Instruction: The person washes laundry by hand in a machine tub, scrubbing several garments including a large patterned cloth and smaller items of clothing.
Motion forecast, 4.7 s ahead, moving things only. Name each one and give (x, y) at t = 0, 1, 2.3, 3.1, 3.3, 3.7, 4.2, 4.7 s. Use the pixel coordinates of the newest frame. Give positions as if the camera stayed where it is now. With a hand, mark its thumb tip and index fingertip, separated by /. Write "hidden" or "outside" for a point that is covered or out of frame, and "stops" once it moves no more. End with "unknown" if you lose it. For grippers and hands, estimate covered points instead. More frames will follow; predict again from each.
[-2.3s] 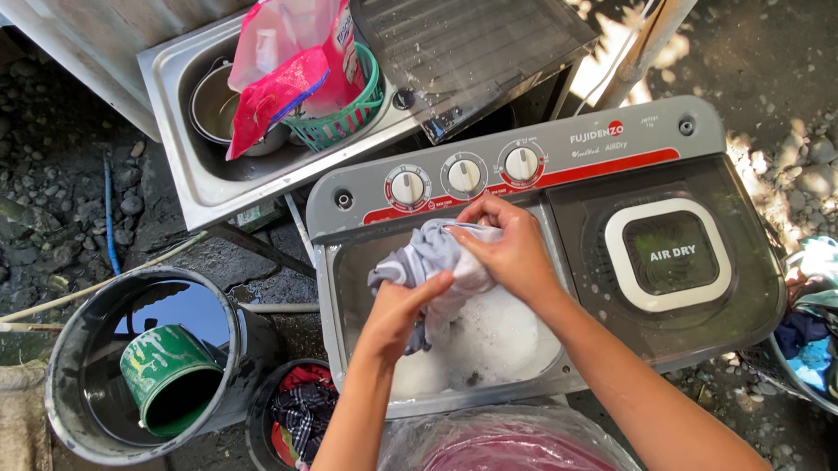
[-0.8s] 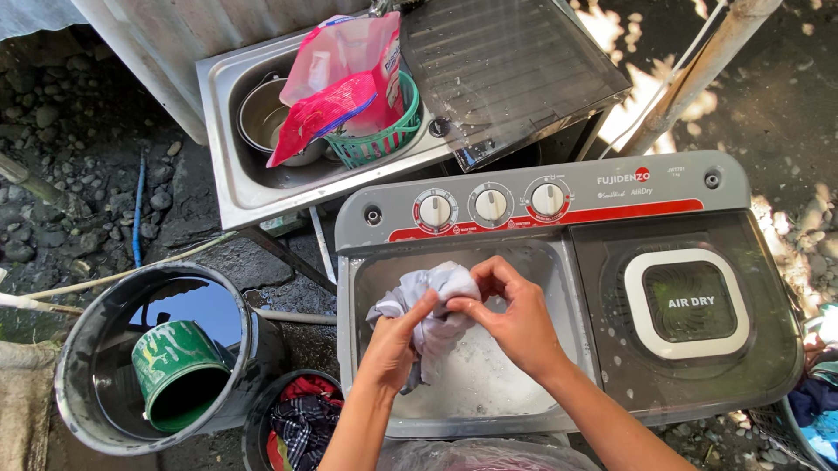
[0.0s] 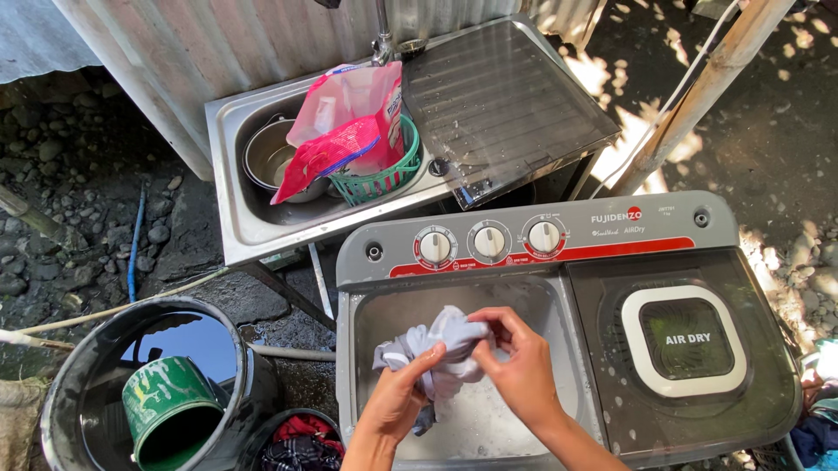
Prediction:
pale lavender-grey garment: (437, 352) (450, 339) (437, 356) (444, 360) (442, 358) (447, 343) (470, 320) (470, 296)
left hand: (433, 345)/(444, 333) (462, 329)/(477, 326) (414, 332)/(434, 328) (429, 340)/(444, 336) (427, 343)/(441, 334) (439, 347)/(452, 337) (474, 402)/(441, 335) (353, 276)/(366, 241)
right hand: (480, 342)/(477, 317) (478, 321)/(471, 308) (479, 308)/(476, 304) (469, 310)/(465, 318) (466, 305)/(463, 315) (462, 325)/(468, 309) (500, 268)/(494, 262) (622, 262)/(630, 232)

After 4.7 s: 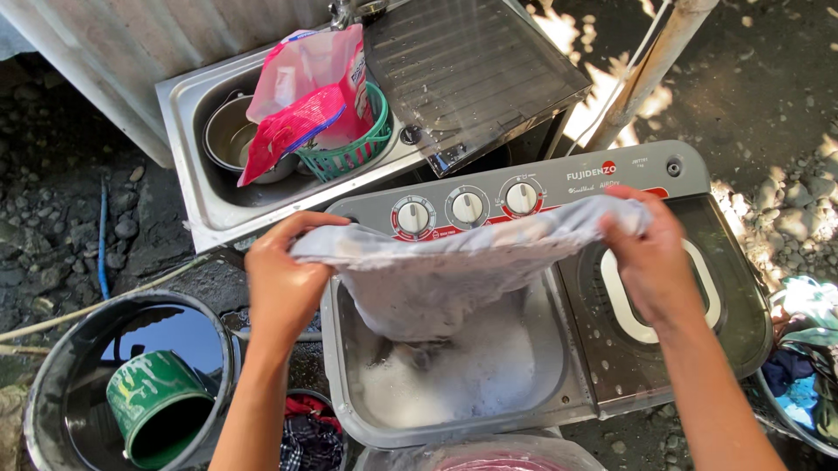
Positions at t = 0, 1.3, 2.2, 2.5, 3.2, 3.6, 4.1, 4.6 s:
pale lavender-grey garment: (452, 268) (491, 295) (435, 317) (429, 327) (470, 281) (476, 293) (475, 331) (453, 330)
left hand: (329, 257)/(340, 220) (382, 310)/(395, 312) (386, 272)/(414, 280) (412, 277)/(428, 271) (403, 318)/(413, 292) (388, 307)/(425, 294) (420, 366)/(442, 333) (438, 316)/(453, 320)
right hand: (600, 221)/(607, 191) (598, 223)/(574, 226) (495, 263)/(487, 269) (462, 327)/(472, 253) (521, 219)/(510, 218) (554, 224)/(544, 226) (512, 271)/(504, 259) (492, 279)/(448, 247)

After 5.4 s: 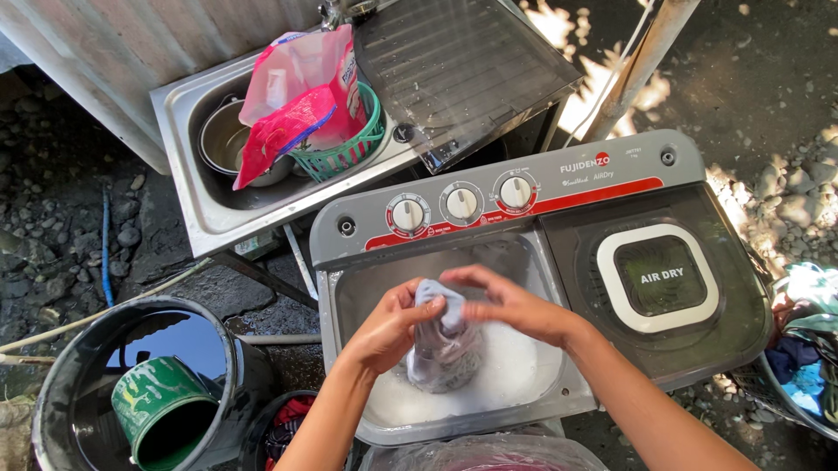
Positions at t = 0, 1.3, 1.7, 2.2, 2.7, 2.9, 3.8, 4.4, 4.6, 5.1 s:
pale lavender-grey garment: (443, 338) (451, 253) (482, 260) (427, 260) (432, 262) (450, 250) (448, 217) (444, 229) (433, 237) (499, 212)
left hand: (442, 301)/(446, 293) (492, 321)/(448, 267) (399, 265)/(396, 252) (451, 267)/(433, 228) (469, 263)/(450, 235) (482, 269)/(470, 243) (477, 195)/(476, 192) (452, 202)/(445, 197) (441, 216)/(432, 217) (467, 261)/(411, 191)
right hand: (471, 318)/(459, 297) (478, 197)/(445, 214) (559, 217)/(551, 217) (421, 264)/(464, 195) (424, 250)/(440, 239) (438, 211)/(444, 227) (486, 189)/(440, 204) (425, 248)/(429, 236) (434, 254)/(446, 230) (455, 226)/(456, 213)

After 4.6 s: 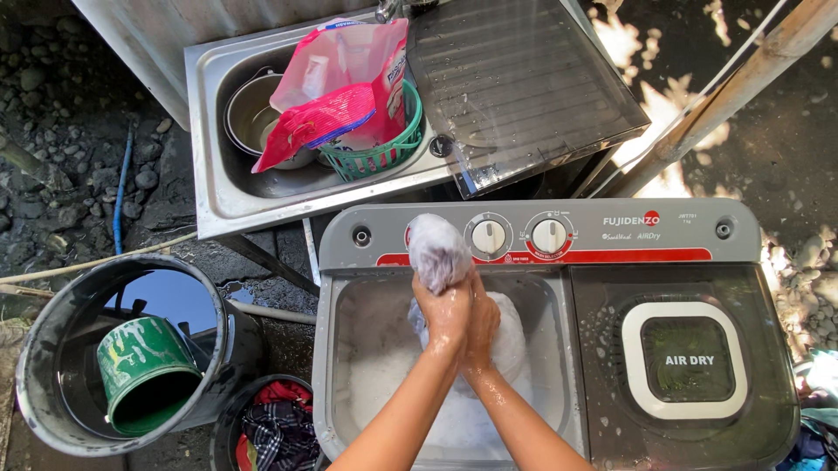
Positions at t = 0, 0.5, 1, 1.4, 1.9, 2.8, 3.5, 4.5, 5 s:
pale lavender-grey garment: (452, 281) (536, 297) (470, 281) (472, 260) (469, 257) (533, 306) (520, 300) (503, 350) (284, 431)
left hand: (465, 264)/(455, 261) (487, 339)/(437, 260) (484, 312)/(477, 270) (466, 307)/(461, 280) (472, 286)/(447, 260) (462, 330)/(407, 263) (472, 360)/(485, 315) (401, 303)/(444, 302) (199, 444)/(244, 411)
right hand: (449, 297)/(467, 273) (481, 301)/(484, 281) (437, 337)/(445, 267) (469, 348)/(447, 300) (462, 320)/(451, 293) (442, 313)/(447, 284) (444, 331)/(436, 290) (428, 326)/(431, 295) (221, 449)/(203, 425)

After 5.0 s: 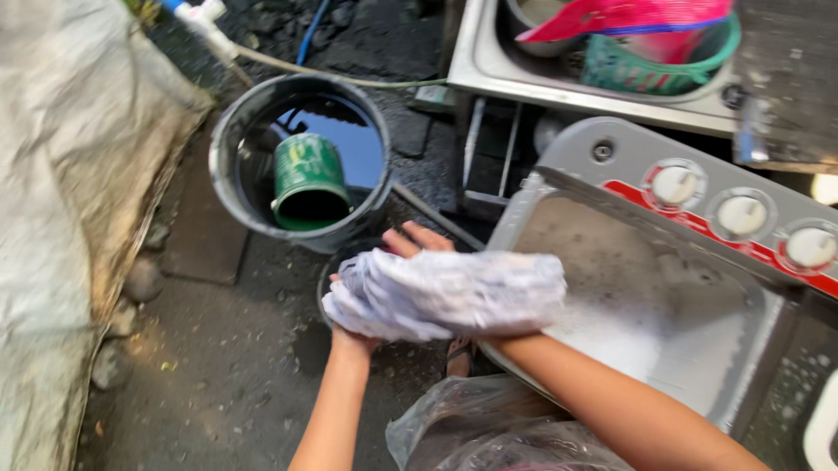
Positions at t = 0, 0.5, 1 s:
pale lavender-grey garment: (439, 294) (355, 251) (361, 275)
left hand: (342, 267)/(382, 261) (268, 297)/(308, 270) (304, 291)/(302, 309)
right hand: (422, 275)/(392, 247) (366, 223)/(360, 229) (375, 284)/(408, 257)

